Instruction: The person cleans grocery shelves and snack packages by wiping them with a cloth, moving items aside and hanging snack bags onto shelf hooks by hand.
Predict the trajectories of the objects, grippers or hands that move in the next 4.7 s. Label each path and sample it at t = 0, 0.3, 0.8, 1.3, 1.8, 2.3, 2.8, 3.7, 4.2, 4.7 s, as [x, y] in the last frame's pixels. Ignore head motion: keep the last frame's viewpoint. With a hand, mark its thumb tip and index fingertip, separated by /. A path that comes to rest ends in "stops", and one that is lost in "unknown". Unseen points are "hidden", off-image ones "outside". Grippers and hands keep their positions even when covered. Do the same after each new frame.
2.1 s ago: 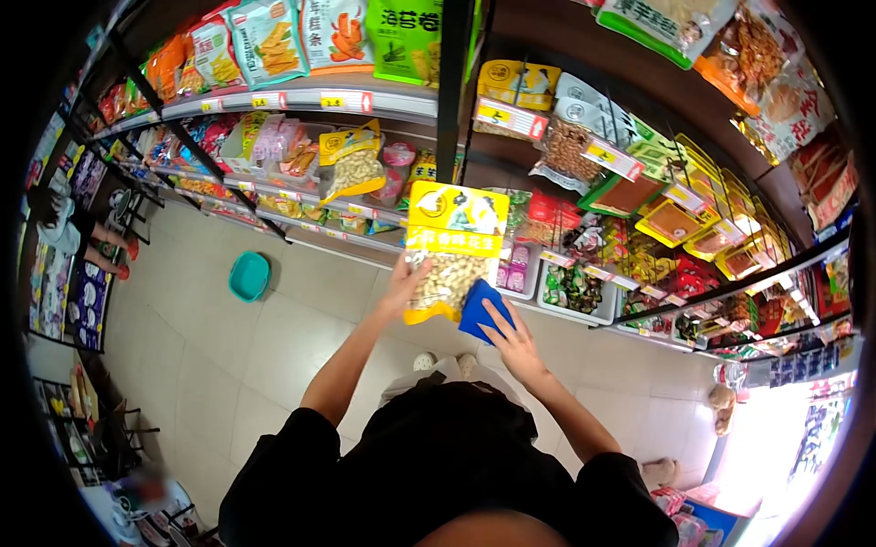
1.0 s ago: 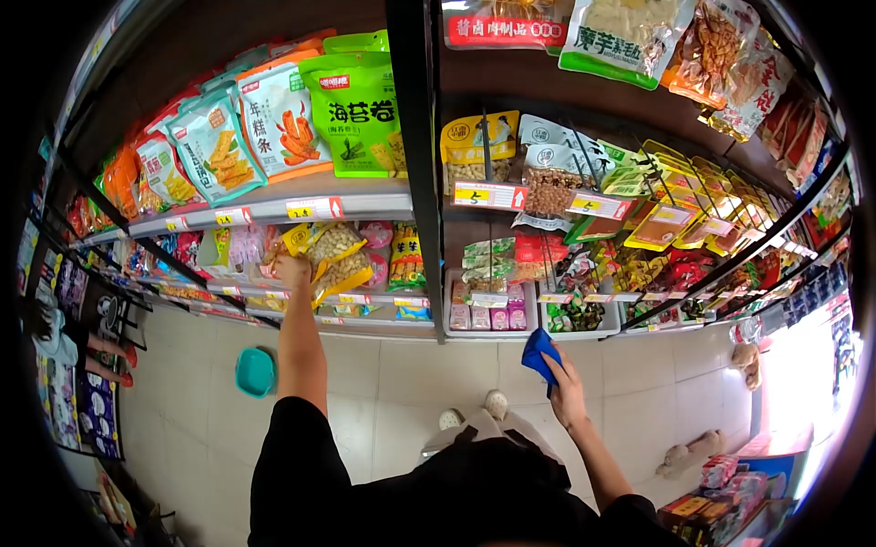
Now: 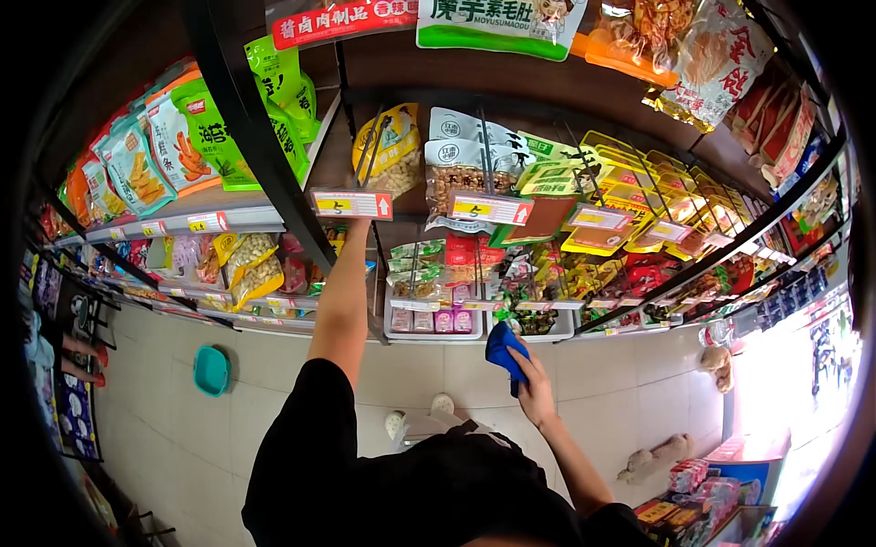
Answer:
blue cleaning cloth: [506, 351] [491, 351] [422, 329] [442, 322] [436, 314] [364, 275] [385, 329] [395, 287] [422, 373] [369, 337]
yellow peanut bag: [387, 153] [384, 171] [373, 233] [364, 283] [356, 307] [377, 323] [392, 324] [380, 314] [385, 315] [375, 320]
left hand: [387, 173]/[364, 173] [383, 201]/[367, 200] [368, 256]/[361, 240] [351, 295]/[352, 278] [347, 318]/[346, 302] [366, 329]/[358, 300] [367, 335]/[361, 305] [362, 322]/[359, 300] [362, 329]/[358, 309] [353, 340]/[344, 315]
right hand: [522, 378]/[509, 348] [511, 377]/[495, 346] [454, 358]/[425, 325] [469, 361]/[448, 320] [459, 348]/[441, 315] [373, 311]/[352, 280] [384, 362]/[364, 342] [416, 320]/[394, 289] [456, 396]/[426, 362] [380, 369]/[359, 348]

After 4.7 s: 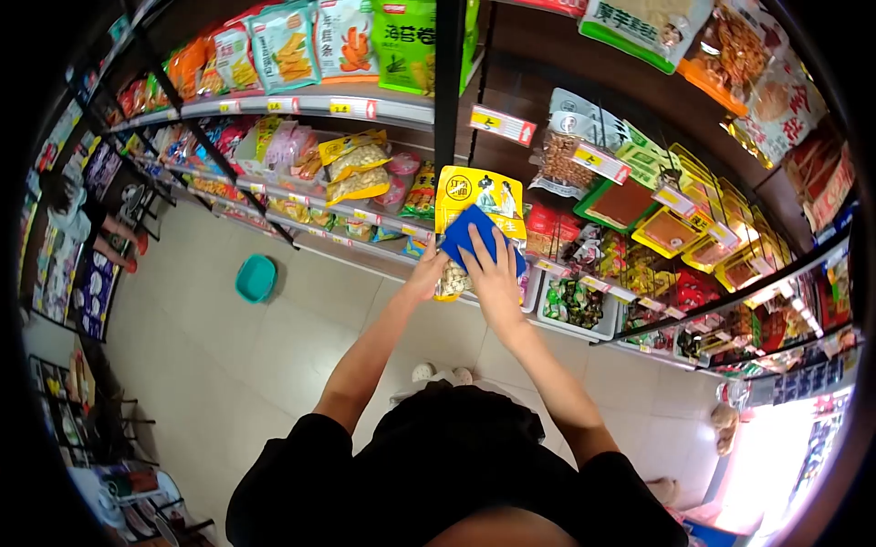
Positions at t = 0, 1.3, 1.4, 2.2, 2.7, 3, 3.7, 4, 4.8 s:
blue cleaning cloth: [476, 239] [483, 252] [500, 231] [545, 90] [526, 100] [523, 106] [516, 99] [515, 100] [517, 77]
yellow peanut bag: [479, 232] [349, 157] [350, 163] [348, 147] stops
left hand: [452, 246]/[446, 226] [328, 146]/[326, 150] [328, 149]/[322, 148] [479, 175]/[490, 166] [507, 100]/[510, 96] [506, 100]/[513, 92] [504, 99]/[506, 92] [506, 100]/[506, 93] [511, 83]/[519, 79]
right hand: [476, 271]/[464, 247] [499, 291]/[490, 247] [509, 271]/[510, 226] [548, 80]/[550, 65] [527, 66]/[522, 80] [525, 80]/[529, 86] [517, 97]/[520, 86] [520, 100]/[521, 85] [507, 88]/[508, 72]

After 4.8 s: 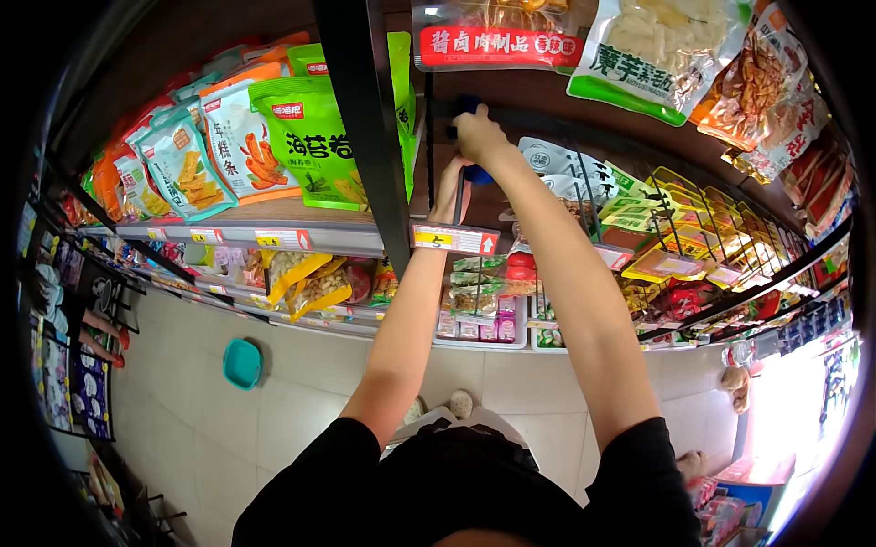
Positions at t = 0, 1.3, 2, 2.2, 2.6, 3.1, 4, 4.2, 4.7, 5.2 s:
blue cleaning cloth: [472, 137] hidden [456, 131] [455, 134] [442, 153] [478, 165] [510, 105] [508, 109] [473, 156] [478, 193]
left hand: [468, 155]/[476, 144] [483, 160]/[472, 126] [444, 164]/[450, 149] [448, 194]/[444, 171] [449, 238]/[460, 166] [451, 178]/[456, 129] [461, 128]/[461, 91] [457, 133]/[459, 94] [454, 175]/[448, 130] [450, 191]/[450, 163]
right hand: [462, 155]/[459, 130] [476, 111]/[448, 95] [479, 163]/[453, 147] [485, 168]/[451, 152] [482, 178]/[447, 149] [487, 185]/[477, 134] [479, 124]/[466, 95] [483, 129]/[465, 96] [490, 170]/[460, 130] [503, 199]/[460, 159]

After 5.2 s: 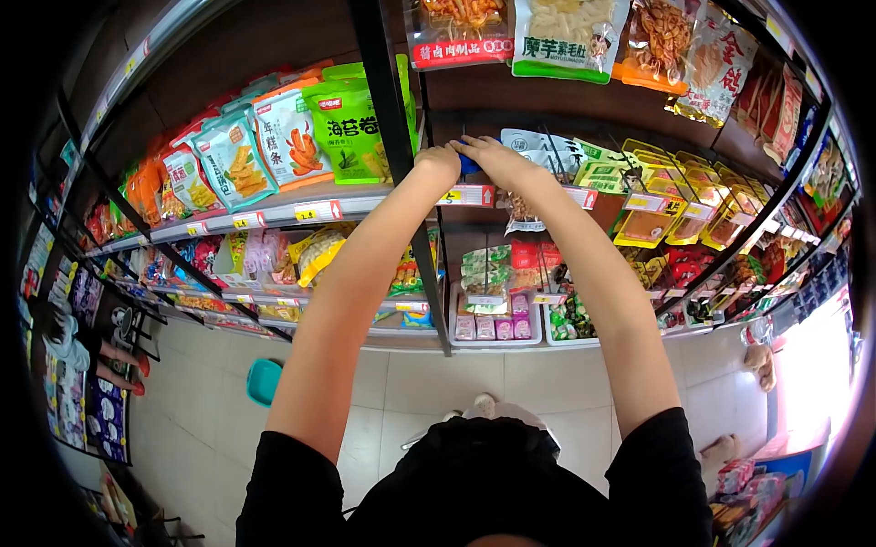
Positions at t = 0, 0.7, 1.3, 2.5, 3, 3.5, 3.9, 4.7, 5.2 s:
blue cleaning cloth: [468, 165] [493, 141] [478, 163] [546, 122] [547, 136] [554, 152] [563, 155] [458, 342] [388, 276]
left hand: [447, 164]/[445, 147] [482, 121]/[485, 113] [478, 172]/[477, 169] [529, 127]/[529, 106] [530, 141]/[529, 121] [532, 155]/[538, 141] [541, 154]/[548, 131] [438, 339]/[436, 315] [371, 326]/[360, 308]
right hand: [488, 168]/[452, 141] [485, 147]/[491, 112] [470, 183]/[474, 163] [555, 129]/[534, 106] [557, 144]/[537, 122] [567, 153]/[546, 136] [583, 162]/[558, 134] [463, 343]/[454, 326] [399, 295]/[405, 263]

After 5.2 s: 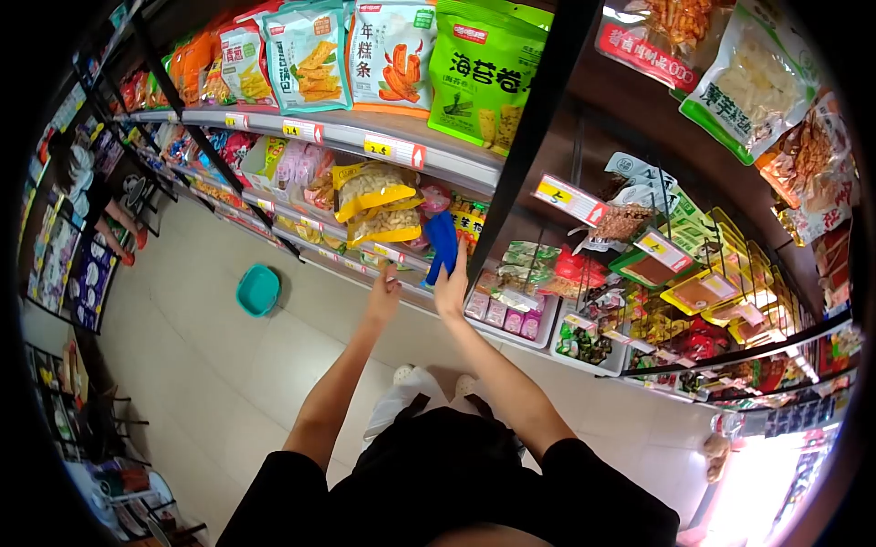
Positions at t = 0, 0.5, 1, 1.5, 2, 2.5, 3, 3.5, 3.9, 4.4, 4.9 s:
blue cleaning cloth: [441, 245] [457, 221] stops
yellow peanut bag: [374, 189] [374, 189] [368, 190] [365, 247] [543, 327] [565, 290] [572, 243] [571, 232] [571, 233] [572, 231] [573, 242]
left hand: [398, 286]/[392, 263] [348, 271]/[359, 251] [358, 182]/[348, 179] [351, 283]/[343, 251] [531, 335]/[518, 293] [550, 295]/[544, 256] [552, 257]/[551, 215] [552, 254]/[546, 214] unknown
right hand: [444, 268]/[463, 237] [442, 253]/[458, 219] [385, 176]/[398, 171] [367, 280]/[395, 239] [525, 365]/[571, 331] [555, 313]/[594, 281] [558, 273]/[595, 243] [557, 271]/[588, 242] [556, 271]/[582, 240] [560, 272]/[589, 240] [565, 271]/[595, 239]

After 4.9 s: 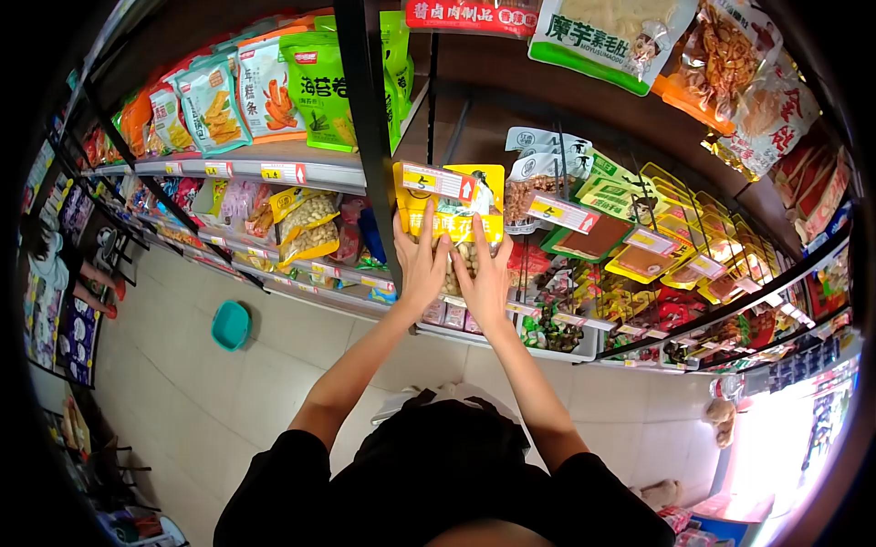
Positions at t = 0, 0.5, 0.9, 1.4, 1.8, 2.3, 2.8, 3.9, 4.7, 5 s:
yellow peanut bag: [449, 223] [449, 224] [449, 226] [449, 222] [451, 219] [451, 214] [447, 215] [460, 174] [464, 148] [464, 148]
left hand: [445, 236]/[430, 202] [442, 236]/[428, 200] [445, 239]/[429, 203] [448, 233]/[426, 197] [463, 230]/[435, 196] [463, 230]/[435, 197] [466, 228]/[442, 197] [473, 188]/[461, 156] [346, 288]/[342, 265] [280, 245]/[271, 234]
right hand: [457, 255]/[481, 217] [452, 255]/[480, 216] [453, 258]/[478, 220] [456, 255]/[483, 215] [468, 254]/[490, 213] [470, 250]/[490, 213] [468, 249]/[486, 214] [469, 221]/[484, 181] [413, 299]/[414, 259] [322, 234]/[336, 207]

